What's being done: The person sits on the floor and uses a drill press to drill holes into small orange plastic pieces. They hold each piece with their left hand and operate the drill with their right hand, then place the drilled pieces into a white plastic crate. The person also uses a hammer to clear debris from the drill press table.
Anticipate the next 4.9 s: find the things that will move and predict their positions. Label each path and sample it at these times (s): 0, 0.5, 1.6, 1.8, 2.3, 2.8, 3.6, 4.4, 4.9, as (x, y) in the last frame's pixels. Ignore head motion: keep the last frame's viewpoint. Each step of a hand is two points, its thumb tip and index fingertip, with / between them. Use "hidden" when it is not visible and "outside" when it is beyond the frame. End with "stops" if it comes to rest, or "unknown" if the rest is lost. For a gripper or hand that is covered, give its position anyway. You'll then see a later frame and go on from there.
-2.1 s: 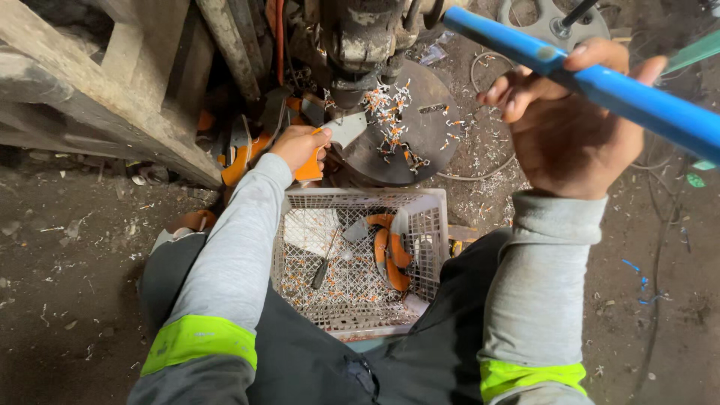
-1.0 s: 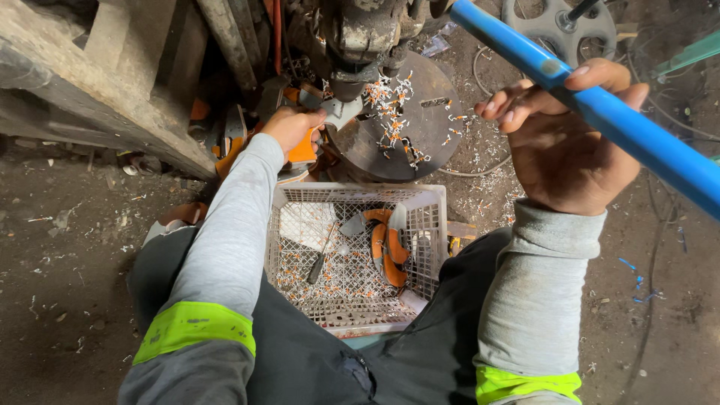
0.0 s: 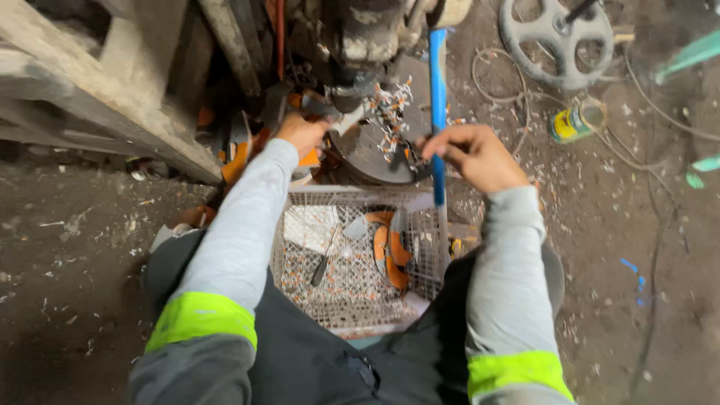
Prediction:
blue drill press lever handle: (439, 118) (599, 101) (588, 124) (595, 119) (602, 129) (612, 132) (608, 130) (591, 140) (590, 140)
curved orange and grey plastic piece: (328, 128) (346, 212) (349, 136) (349, 136) (349, 136) hidden hidden hidden hidden
curved orange and grey plastic piece: (396, 239) (396, 239) (401, 238) (404, 237) (393, 247) (326, 176) (317, 161) stops
left hand: (331, 124)/(321, 137) (345, 205)/(339, 207) (399, 245)/(387, 239) (393, 238)/(381, 238) (400, 244)/(398, 229) (316, 159)/(322, 167) (320, 147)/(325, 151) (319, 148)/(324, 155) (320, 147)/(323, 158)
right hand: (431, 151)/(420, 155) (672, 88)/(574, 109) (621, 103)/(548, 99) (620, 99)/(551, 89) (626, 112)/(561, 100) (645, 105)/(571, 108) (647, 108)/(568, 118) (635, 112)/(560, 131) (634, 114)/(558, 132)

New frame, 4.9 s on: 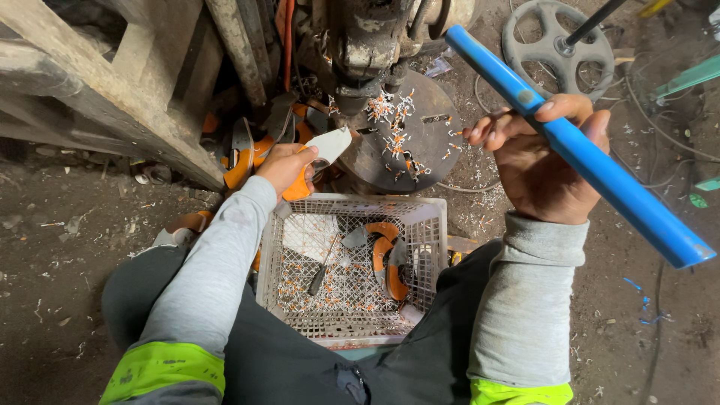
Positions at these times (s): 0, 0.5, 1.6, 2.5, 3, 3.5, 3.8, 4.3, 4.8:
blue drill press lever handle: (571, 143) (521, 155) (590, 126) (574, 140) (559, 149) (475, 164) (428, 137) (580, 140) (569, 137)
curved orange and grey plastic piece: (311, 158) (305, 157) (316, 159) (318, 155) (316, 155) (311, 153) (316, 155) (314, 147) (313, 143)
left hand: (316, 150)/(319, 161) (319, 148)/(315, 164) (321, 151)/(321, 161) (332, 149)/(328, 160) (333, 150)/(331, 159) (332, 147)/(327, 158) (334, 149)/(328, 161) (327, 141)/(322, 155) (328, 139)/(322, 152)
right hand: (612, 119)/(542, 134) (549, 152)/(511, 147) (631, 106)/(549, 115) (610, 128)/(544, 130) (594, 141)/(535, 141) (495, 184)/(485, 186) (432, 169)/(425, 172) (637, 111)/(550, 130) (619, 129)/(544, 133)

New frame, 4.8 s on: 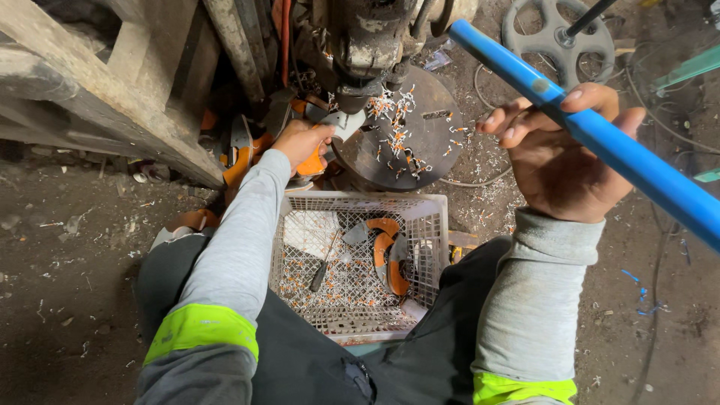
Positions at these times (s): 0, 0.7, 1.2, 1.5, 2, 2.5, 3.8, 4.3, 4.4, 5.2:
blue drill press lever handle: (591, 129) (489, 155) (460, 148) (602, 146) (592, 137) (599, 142) (605, 141) (600, 127) stops
curved orange and grey plastic piece: (326, 135) (323, 135) (328, 137) (347, 189) (317, 162) (354, 151) hidden hidden hidden hidden
curved orange and grey plastic piece: (396, 269) (396, 269) (396, 269) (396, 269) (396, 269) (398, 265) (328, 174) (317, 162) stops
left hand: (334, 128)/(327, 142) (335, 129)/(331, 140) (333, 127)/(329, 136) (342, 176)/(331, 187) (285, 158)/(284, 153) (395, 271)/(388, 268) (327, 161)/(328, 166) (323, 150)/(328, 149) stops
right hand: (645, 121)/(565, 125) (509, 172)/(488, 167) (462, 177)/(445, 178) (672, 114)/(566, 139) (636, 120)/(558, 127) (643, 117)/(560, 116) (638, 117)/(563, 122) (636, 110)/(563, 123) (638, 111)/(564, 124) (641, 116)/(566, 124)

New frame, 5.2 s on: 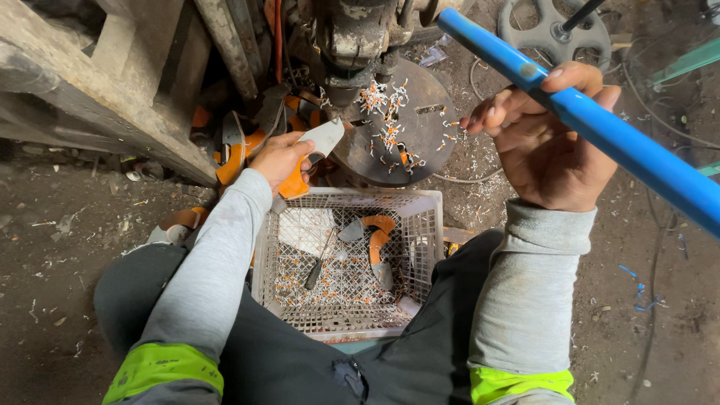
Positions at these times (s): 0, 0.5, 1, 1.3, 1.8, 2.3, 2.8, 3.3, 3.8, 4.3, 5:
blue drill press lever handle: (585, 116) (573, 127) (506, 150) (447, 143) (568, 155) (582, 143) (575, 141) (575, 140) (499, 159) (436, 138) (607, 121)
curved orange and grey plastic piece: (305, 153) (304, 153) (302, 155) (301, 157) (306, 161) (318, 150) (317, 147) (318, 145) (314, 147) (320, 152) (321, 140)
left hand: (313, 145)/(318, 140) (313, 144)/(319, 142) (316, 143)/(316, 153) (317, 144)/(314, 157) (315, 145)/(310, 158) (327, 144)/(327, 151) (328, 141)/(323, 152) (330, 142)/(324, 153) (330, 139)/(327, 150) (331, 141)/(322, 155) (327, 131)/(322, 144)
right hand: (623, 100)/(550, 110) (611, 103)/(542, 116) (527, 147)/(500, 150) (454, 169)/(443, 167) (594, 141)/(541, 157) (623, 108)/(550, 140) (611, 111)/(545, 136) (611, 112)/(545, 137) (521, 161)/(493, 167) (437, 166)/(422, 165) (648, 93)/(563, 114)

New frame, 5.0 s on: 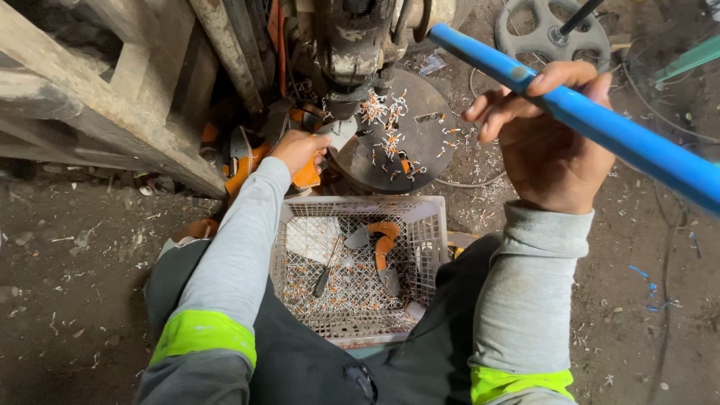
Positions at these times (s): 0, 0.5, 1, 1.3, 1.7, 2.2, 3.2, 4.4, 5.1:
blue drill press lever handle: (579, 116) (565, 124) (522, 143) (454, 151) (427, 135) (583, 100) (552, 131) (550, 148) (577, 115)
curved orange and grey plastic piece: (319, 147) (315, 141) (315, 141) (318, 141) (320, 149) (322, 224) (346, 134) hidden hidden
curved orange and grey plastic piece: (384, 264) (384, 264) (384, 264) (384, 264) (384, 264) (384, 264) (370, 252) (314, 186) (303, 162)
left hand: (328, 140)/(324, 152) (327, 135)/(323, 145) (328, 133)/(325, 145) (332, 135)/(323, 151) (331, 135)/(323, 149) (330, 207)/(317, 221) (378, 271)/(385, 257) (320, 182)/(323, 186) (308, 155)/(307, 165)
right hand: (614, 89)/(539, 112) (595, 94)/(527, 116) (551, 122)/(503, 134) (465, 173)/(455, 172) (432, 171)/(421, 175) (633, 73)/(547, 90) (565, 94)/(519, 111) (577, 105)/(522, 133) (598, 90)/(533, 105)

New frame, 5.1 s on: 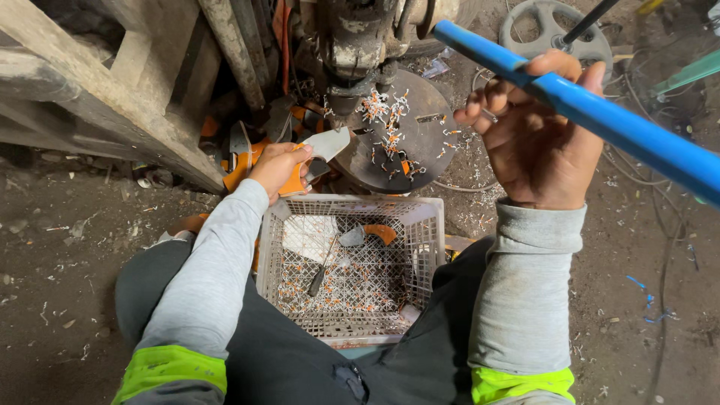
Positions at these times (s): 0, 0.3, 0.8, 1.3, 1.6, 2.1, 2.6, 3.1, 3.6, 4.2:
blue drill press lever handle: (579, 107) (580, 103) (570, 129) (550, 134) (544, 136) (466, 148) (433, 140) (575, 105) (543, 87) (543, 88)
curved orange and grey plastic piece: (306, 155) (304, 155) (302, 157) (303, 155) (304, 155) (305, 155) (304, 161) (318, 155) (320, 150) (322, 149)
left hand: (311, 149)/(309, 159) (307, 150)/(306, 163) (307, 150)/(305, 163) (308, 149)/(306, 162) (308, 149)/(307, 162) (312, 148)/(308, 164) (314, 150)/(306, 167) (321, 148)/(320, 159) (326, 143)/(325, 157) (327, 142)/(325, 157)
right hand: (601, 82)/(536, 96) (606, 81)/(538, 97) (584, 96)/(528, 115) (567, 104)/(518, 118) (560, 104)/(517, 122) (480, 159)/(467, 161) (439, 161)/(426, 169) (627, 82)/(538, 102) (621, 91)/(537, 108) (625, 92)/(542, 110)

